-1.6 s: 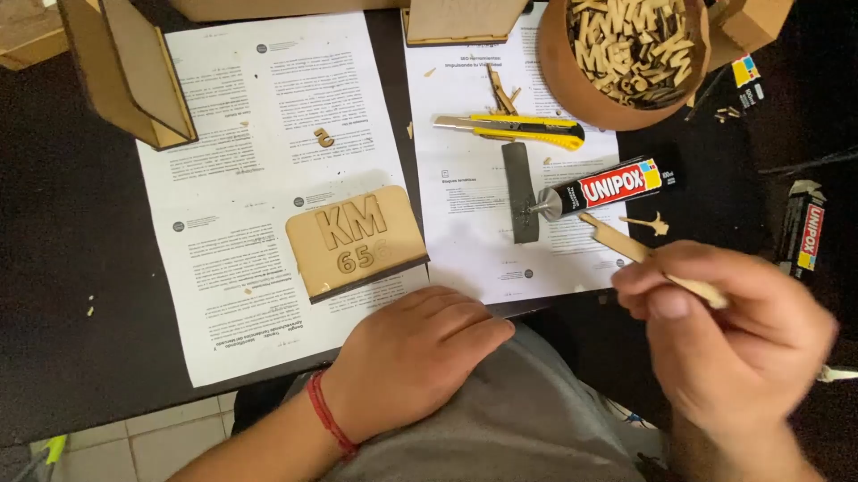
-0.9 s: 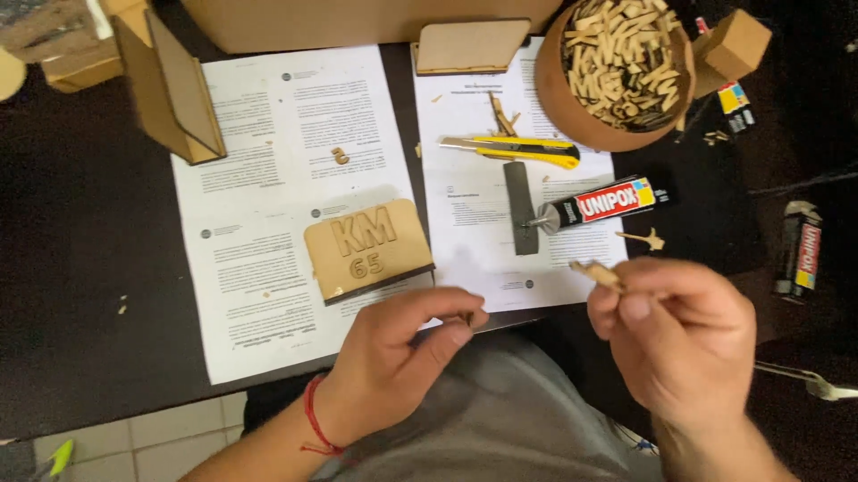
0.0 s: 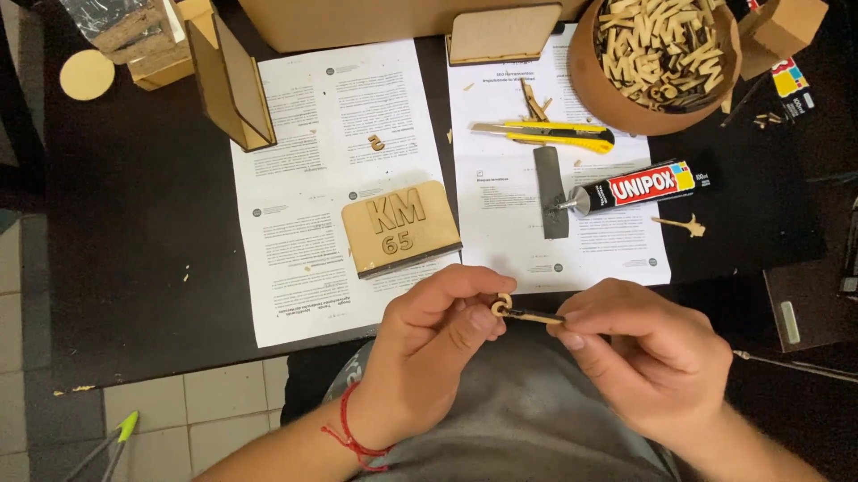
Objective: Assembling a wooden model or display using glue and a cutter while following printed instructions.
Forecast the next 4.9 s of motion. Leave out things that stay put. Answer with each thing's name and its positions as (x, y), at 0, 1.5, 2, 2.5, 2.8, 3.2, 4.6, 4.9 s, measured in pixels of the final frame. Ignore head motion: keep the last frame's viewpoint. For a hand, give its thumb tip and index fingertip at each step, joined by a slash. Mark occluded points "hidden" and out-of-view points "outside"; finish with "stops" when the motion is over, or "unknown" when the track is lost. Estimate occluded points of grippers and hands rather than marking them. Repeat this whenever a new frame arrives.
thin wooden glue applicator stick: (539, 317) (540, 329) (550, 326) (550, 332) (546, 334) (550, 321) (562, 332) (564, 324)
small wooden number 6: (501, 305) (504, 317) (506, 319) (504, 318) (506, 317) (509, 318) (516, 319) (518, 320)
left hand: (486, 308)/(508, 291) (503, 331)/(511, 301) (502, 331)/(511, 299) (502, 332)/(509, 301) (507, 332)/(512, 303) (508, 330)/(514, 301) (515, 333)/(522, 304) (516, 337)/(524, 304)
right hand: (566, 333)/(571, 323) (565, 344)/(556, 336) (581, 339)/(573, 334) (583, 342)/(577, 338) (577, 345)/(564, 339) (583, 333)/(575, 328) (596, 345)/(587, 340) (596, 334)/(585, 333)

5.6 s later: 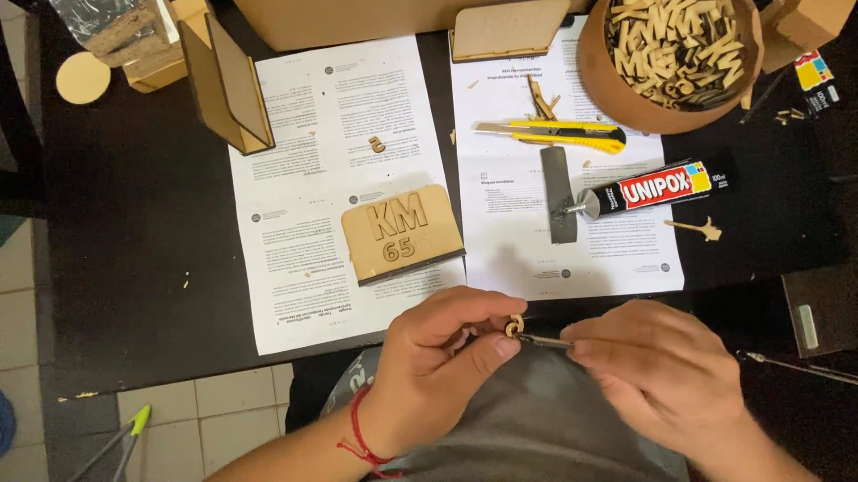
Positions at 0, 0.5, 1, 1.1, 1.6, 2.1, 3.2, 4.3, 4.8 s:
thin wooden glue applicator stick: (555, 344) (559, 321) (544, 294) (577, 295) (549, 300) (532, 308) (556, 316) (523, 281) (522, 284)
small wooden number 6: (515, 325) (503, 315) (490, 284) (487, 277) (492, 291) (483, 317) (410, 303) (420, 247) (423, 246)
left hand: (510, 341)/(520, 309) (500, 326)/(508, 297) (491, 293)/(492, 265) (488, 287)/(489, 257) (490, 300)/(494, 269) (470, 332)/(493, 289) (412, 316)/(419, 289) (409, 251)/(415, 234) (415, 250)/(423, 223)
right hand: (586, 358)/(576, 349) (586, 328)/(585, 329) (572, 311)/(570, 302) (601, 316)/(610, 303) (569, 313)/(572, 307) (547, 317)/(554, 316) (567, 335)/(577, 336) (533, 297)/(540, 288) (532, 298)/(542, 291)

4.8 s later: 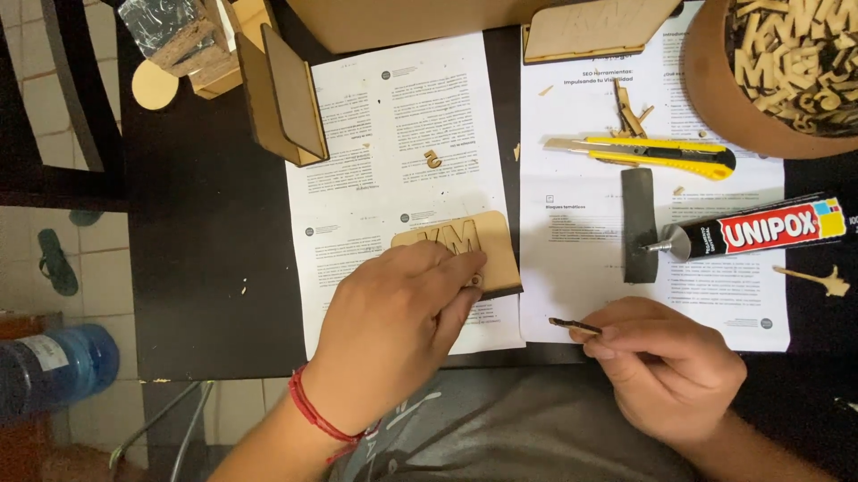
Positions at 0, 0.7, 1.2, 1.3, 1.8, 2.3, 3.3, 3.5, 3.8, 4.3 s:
thin wooden glue applicator stick: (585, 328) (581, 329) (582, 326) (581, 327) (579, 326) (574, 327) (584, 318) (584, 321) (582, 316) (591, 305)
left hand: (467, 289)/(478, 259) (465, 293)/(478, 260) (467, 278)/(478, 259) (466, 279)/(478, 255) (465, 281)/(471, 279) (463, 281)/(474, 275) (363, 286)/(370, 294) (325, 298)/(349, 297) (351, 290)/(360, 299) (326, 306)/(335, 300)
right hand: (594, 345)/(607, 341) (595, 346)/(606, 339) (592, 344)/(603, 341) (591, 345)/(605, 339) (589, 344)/(601, 336) (589, 345)/(599, 339) (594, 337)/(600, 330) (595, 340)/(597, 335) (598, 335)/(598, 330) (605, 325)/(612, 322)

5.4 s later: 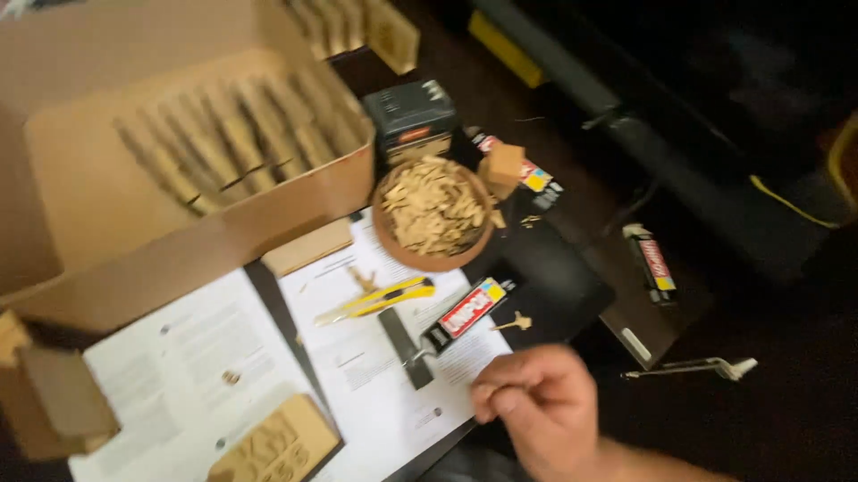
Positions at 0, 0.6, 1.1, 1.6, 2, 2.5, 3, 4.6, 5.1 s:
thin wooden glue applicator stick: hidden (620, 243) (468, 351) (443, 362) stops
right hand: (504, 396)/(511, 380) (627, 261)/(612, 250) (473, 357)/(457, 347) (458, 362)/(450, 355) (464, 367)/(458, 347) (468, 360)/(461, 352) (471, 392)/(466, 389) outside outside

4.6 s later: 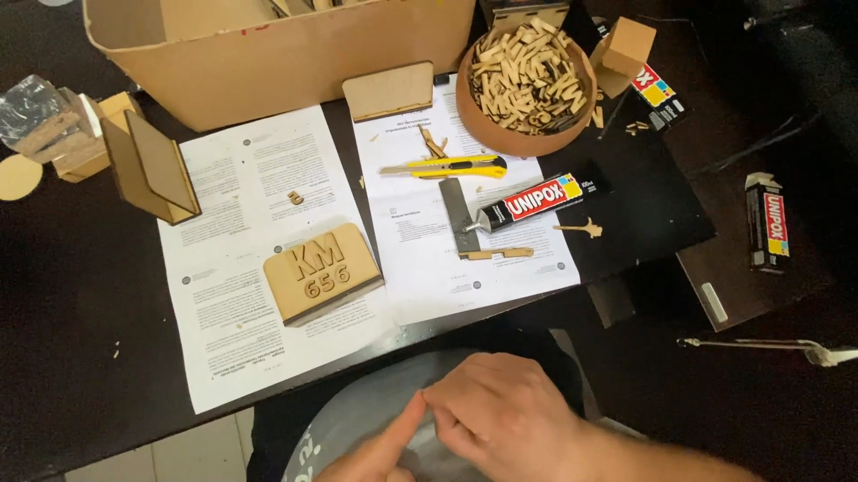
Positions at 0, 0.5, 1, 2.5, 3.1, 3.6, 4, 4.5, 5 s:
right hand: (442, 396)/(441, 409) (462, 402)/(462, 417) (518, 363)/(546, 385) (359, 274)/(352, 290) (358, 282)/(355, 286) (358, 276)/(357, 306) (361, 294)/(363, 299) (361, 297)/(367, 288) (356, 301)/(367, 282)

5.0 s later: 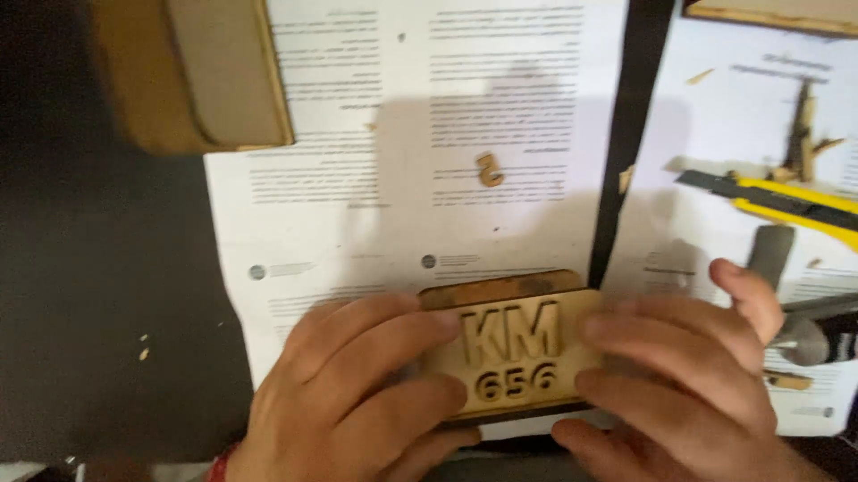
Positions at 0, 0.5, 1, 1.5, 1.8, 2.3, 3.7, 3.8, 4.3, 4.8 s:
left hand: (485, 430)/(455, 393) (539, 431)/(555, 389) (535, 432)/(560, 388) (521, 422)/(540, 388) (511, 445)/(493, 400) (514, 438)/(507, 389) (483, 400)/(486, 396) (487, 404)/(494, 393) (495, 404)/(497, 373) (493, 372)/(504, 374)
right hand: (560, 419)/(582, 382) (578, 371)/(563, 376) (583, 378)/(562, 379) (614, 357)/(565, 414) (594, 385)/(553, 421) (559, 369)/(519, 412) (584, 382)/(550, 410) (588, 376)/(551, 405) (573, 390)/(551, 381) (568, 386)/(550, 389)

